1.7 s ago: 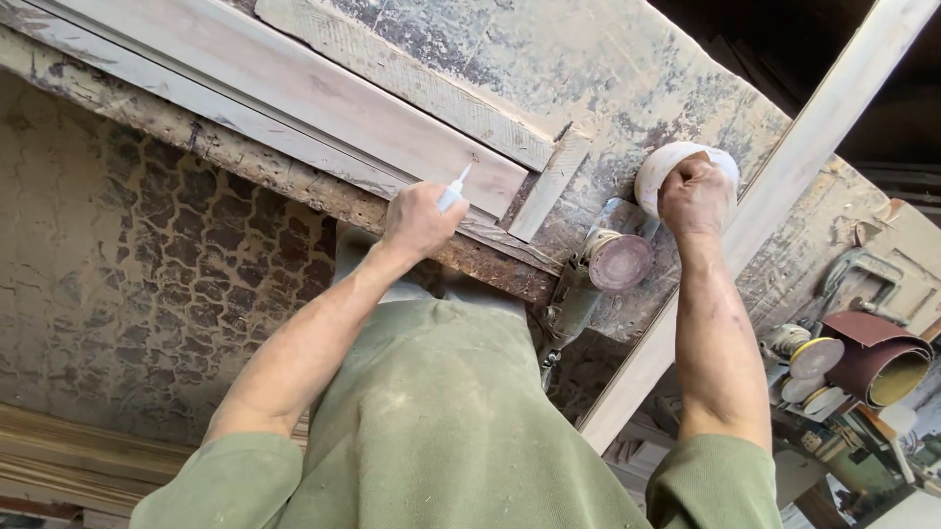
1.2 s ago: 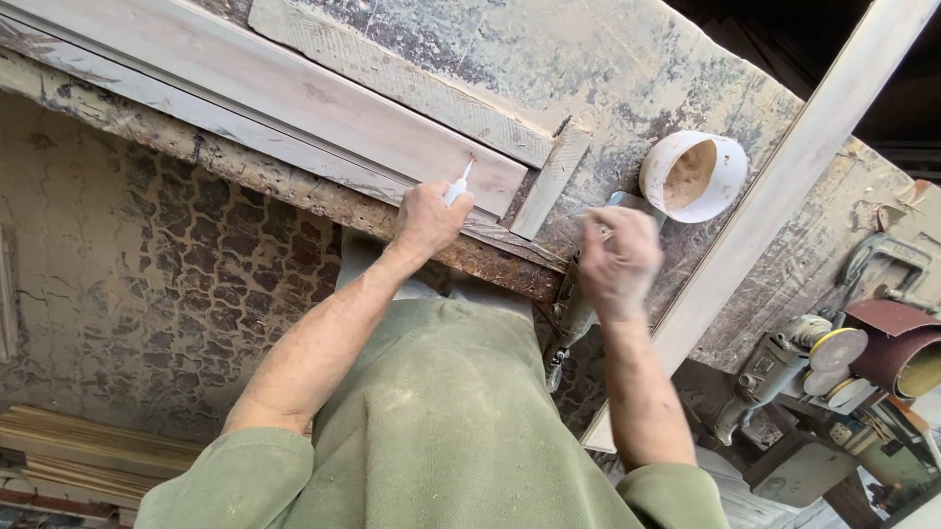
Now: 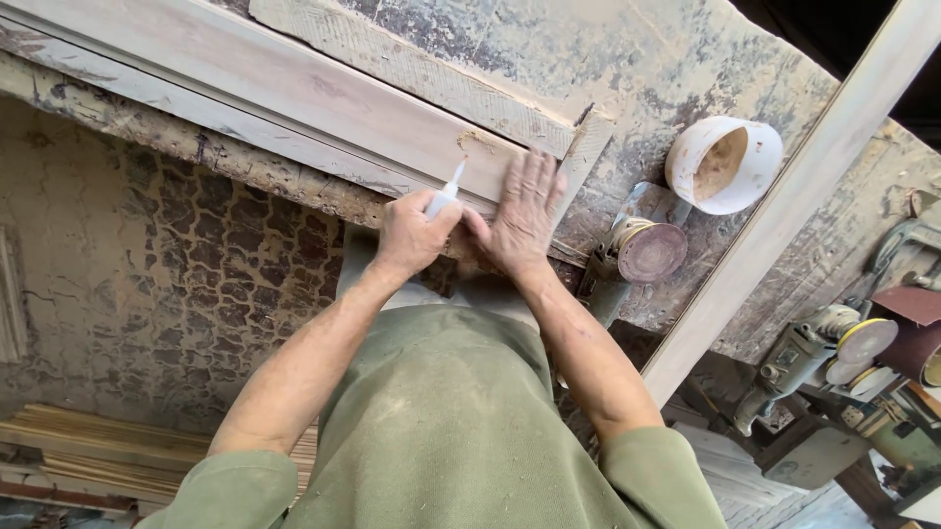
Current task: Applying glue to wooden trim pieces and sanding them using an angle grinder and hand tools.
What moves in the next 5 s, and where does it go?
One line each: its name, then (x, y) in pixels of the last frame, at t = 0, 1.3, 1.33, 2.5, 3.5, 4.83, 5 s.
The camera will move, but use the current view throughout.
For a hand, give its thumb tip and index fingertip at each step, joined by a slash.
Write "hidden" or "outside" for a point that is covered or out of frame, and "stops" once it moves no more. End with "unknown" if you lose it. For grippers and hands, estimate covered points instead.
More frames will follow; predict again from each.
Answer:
small white glue bottle: (443, 198) hidden hidden hidden hidden (450, 257) (405, 219)
left hand: (462, 204)/(446, 221) (505, 346)/(484, 348) (505, 353)/(482, 355) (394, 397)/(362, 423) (508, 423)/(465, 444) (469, 271)/(462, 247) (426, 234)/(415, 213)
right hand: (460, 211)/(514, 155) (514, 296)/(500, 270) (515, 305)/(499, 281) (595, 463)/(586, 438) (542, 437)/(540, 419) (473, 264)/(480, 220) (451, 219)/(506, 161)

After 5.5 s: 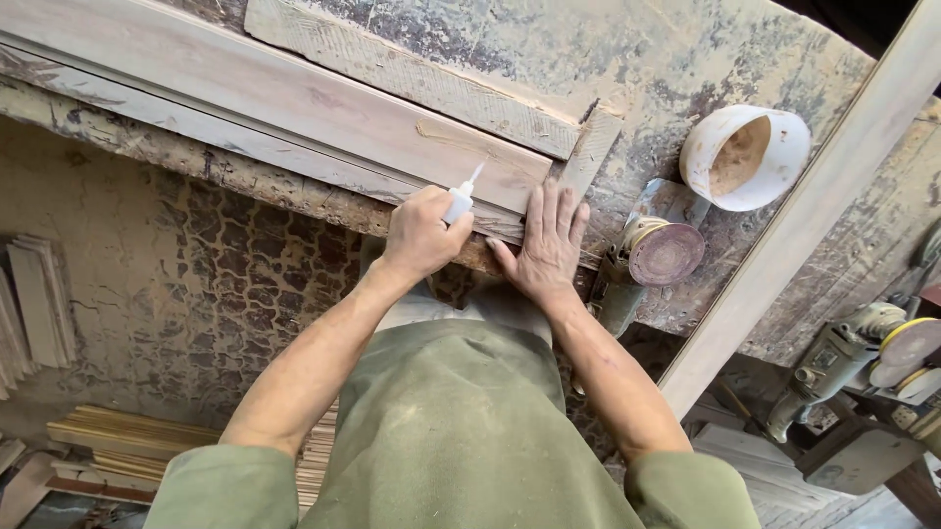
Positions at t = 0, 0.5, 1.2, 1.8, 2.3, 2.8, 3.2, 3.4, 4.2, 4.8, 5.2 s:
small white glue bottle: (459, 201) (464, 198) (451, 200) (341, 189) (328, 163) (335, 155) (314, 199) (346, 197) (333, 207) (324, 197) (379, 201)
light blue sandpaper piece: (670, 203) (670, 203) (670, 203) (670, 203) (670, 203) (670, 203) (670, 203) (670, 203) (670, 203) (670, 203) (620, 177)
left hand: (471, 212)/(452, 216) (475, 207)/(454, 220) (461, 210)/(449, 216) (358, 204)/(352, 204) (334, 178)/(332, 188) (343, 174)/(342, 173) (342, 231)/(326, 192) (368, 228)/(351, 204) (360, 223)/(342, 210) (352, 216)/(335, 207) (400, 221)/(385, 208)
right hand: (482, 241)/(529, 186) (496, 247)/(535, 199) (493, 244)/(537, 196) (395, 190)/(424, 126) (505, 246)/(583, 213) (509, 246)/(585, 207) (540, 222)/(542, 240) (718, 135)/(713, 138) (502, 142)/(502, 146) (676, 204)/(701, 203) (648, 193)/(664, 191)

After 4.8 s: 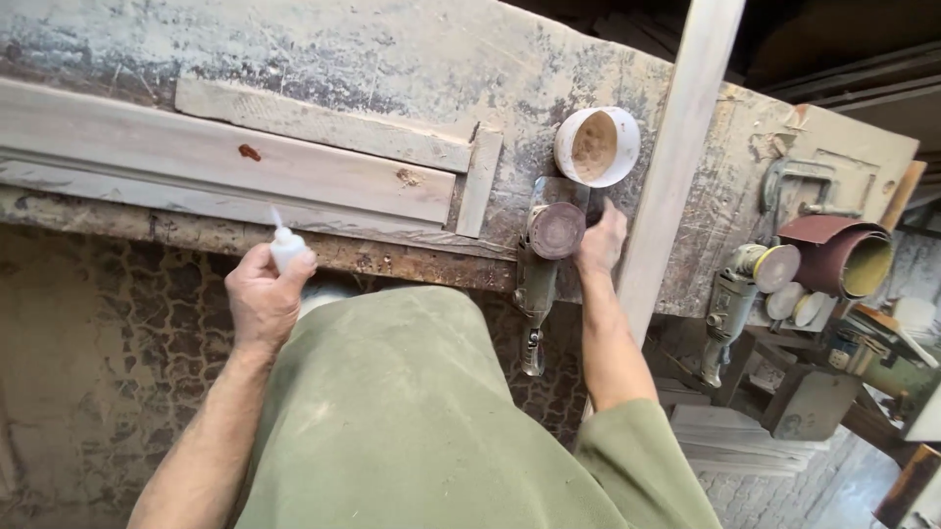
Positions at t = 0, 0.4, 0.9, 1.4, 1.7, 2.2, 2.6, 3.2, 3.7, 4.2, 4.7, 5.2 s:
small white glue bottle: (287, 247) (331, 244) (304, 230) (220, 184) (167, 152) (81, 132) (91, 155) (342, 183) (383, 180) (381, 183) (277, 185) (97, 214)
light blue sandpaper piece: (560, 191) (525, 197) (528, 202) (459, 188) (308, 166) (157, 131) (374, 151) (493, 162) (510, 155) (507, 165) (504, 163) (340, 181)
left hand: (312, 258)/(297, 254) (354, 256)/(339, 248) (337, 239)/(320, 231) (259, 205)/(243, 193) (203, 181)/(188, 166) (134, 164)/(116, 150) (138, 182)/(125, 172) (355, 206)/(337, 204) (389, 201)/(380, 207) (390, 205)/(383, 210) (301, 202)/(294, 210) (155, 219)/(157, 243)
right hand: (575, 211)/(594, 207) (554, 209)/(567, 205) (560, 206)/(569, 206) (487, 225)/(477, 195) (343, 214)/(325, 174) (208, 200)/(179, 151) (359, 194)/(366, 157) (469, 206)/(483, 166) (483, 195)/(500, 164) (481, 207)/(503, 174) (486, 201)/(498, 168) (372, 232)/(335, 177)

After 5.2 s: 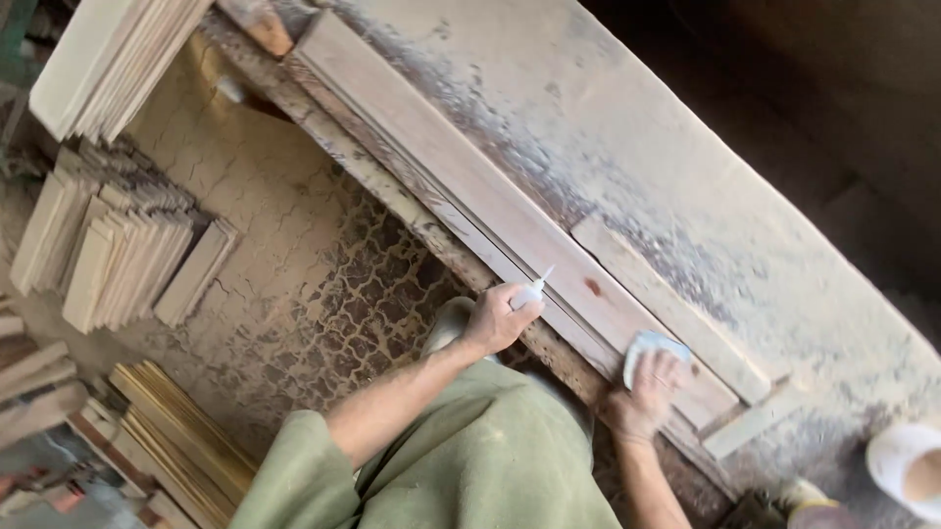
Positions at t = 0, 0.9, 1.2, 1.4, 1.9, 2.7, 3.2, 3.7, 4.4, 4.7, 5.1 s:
small white glue bottle: (528, 294) (588, 315) (668, 381) (703, 465) outside outside stops
light blue sandpaper piece: (656, 354) (671, 498) outside outside outside stops
angle grinder with sanding disc: (787, 507) (787, 507) (787, 507) (787, 507) (787, 507) (778, 516) (738, 525) (497, 332) (573, 348) (568, 350) (602, 372)
left hand: (538, 304)/(521, 315) (585, 341)/(593, 322) (652, 397)/(665, 376) (681, 475)/(694, 452) outside (616, 475)/(612, 470) outside/(609, 516) (463, 440)/(463, 430) (518, 393)/(492, 422) (510, 396)/(482, 424) (546, 426)/(520, 453)
right hand: (630, 390)/(654, 348) (683, 521)/(685, 521) outside outside outside (743, 521)/outside outside/(747, 497) (469, 346)/(495, 319) (555, 347)/(569, 333) (538, 351)/(555, 335) (573, 383)/(592, 364)

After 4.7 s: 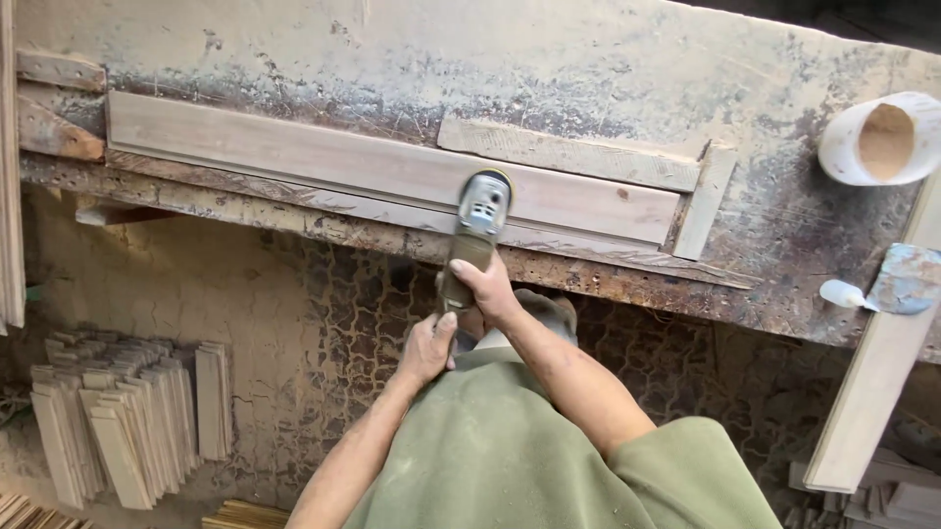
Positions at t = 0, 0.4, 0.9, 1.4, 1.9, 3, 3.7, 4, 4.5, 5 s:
angle grinder with sanding disc: (473, 250) (510, 247) (591, 251) (613, 255) (612, 254) (625, 273) (401, 193) (185, 161) (217, 171) (603, 235)
left hand: (452, 312)/(454, 349) (492, 315)/(495, 351) (572, 322)/(566, 357) (593, 323)/(586, 356) (592, 323)/(585, 357) (587, 343)/(574, 353) (380, 263)/(381, 293) (209, 239)/(231, 274) (215, 252)/(244, 299) (544, 292)/(526, 311)
right hand: (442, 264)/(455, 245) (480, 268)/(495, 246) (565, 274)/(576, 252) (593, 276)/(604, 254) (596, 276)/(606, 252) (597, 293)/(604, 279) (385, 217)/(393, 208) (149, 189)/(169, 172) (180, 203)/(207, 187) (600, 235)/(586, 230)

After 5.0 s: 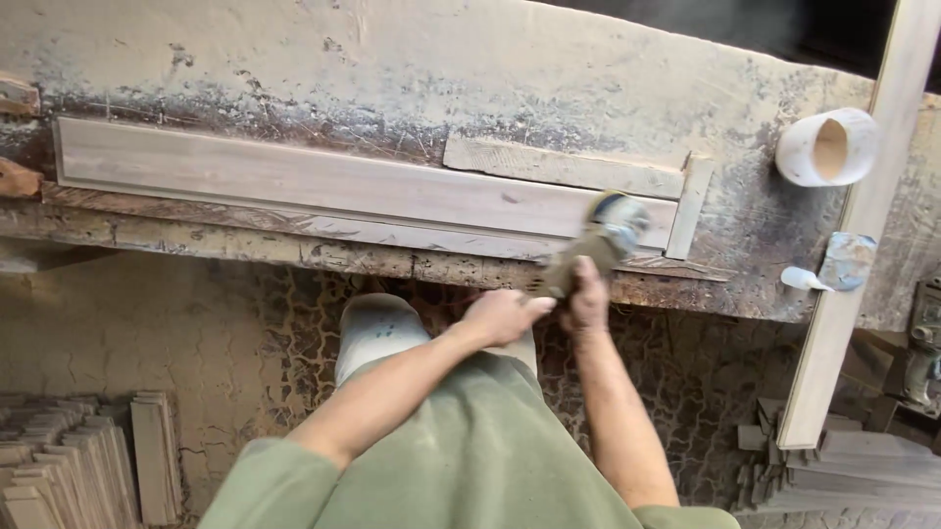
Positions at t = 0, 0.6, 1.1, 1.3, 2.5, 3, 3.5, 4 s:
angle grinder with sanding disc: (588, 253) (326, 229) (27, 244) (117, 240) (265, 259) (61, 278) (487, 301) (623, 362)
left hand: (546, 309)/(524, 326) (304, 308)/(309, 337) (48, 323)/(118, 325) (136, 329)/(178, 355) (276, 349)/(286, 362) (88, 356)/(159, 387) (467, 383)/(454, 406) (596, 451)/(580, 419)
right hand: (579, 250)/(564, 246) (306, 256)/(317, 242) (8, 281)/(64, 256) (73, 282)/(125, 256) (232, 291)/(244, 269) (16, 324)/(81, 289) (464, 331)/(466, 309) (621, 377)/(600, 357)

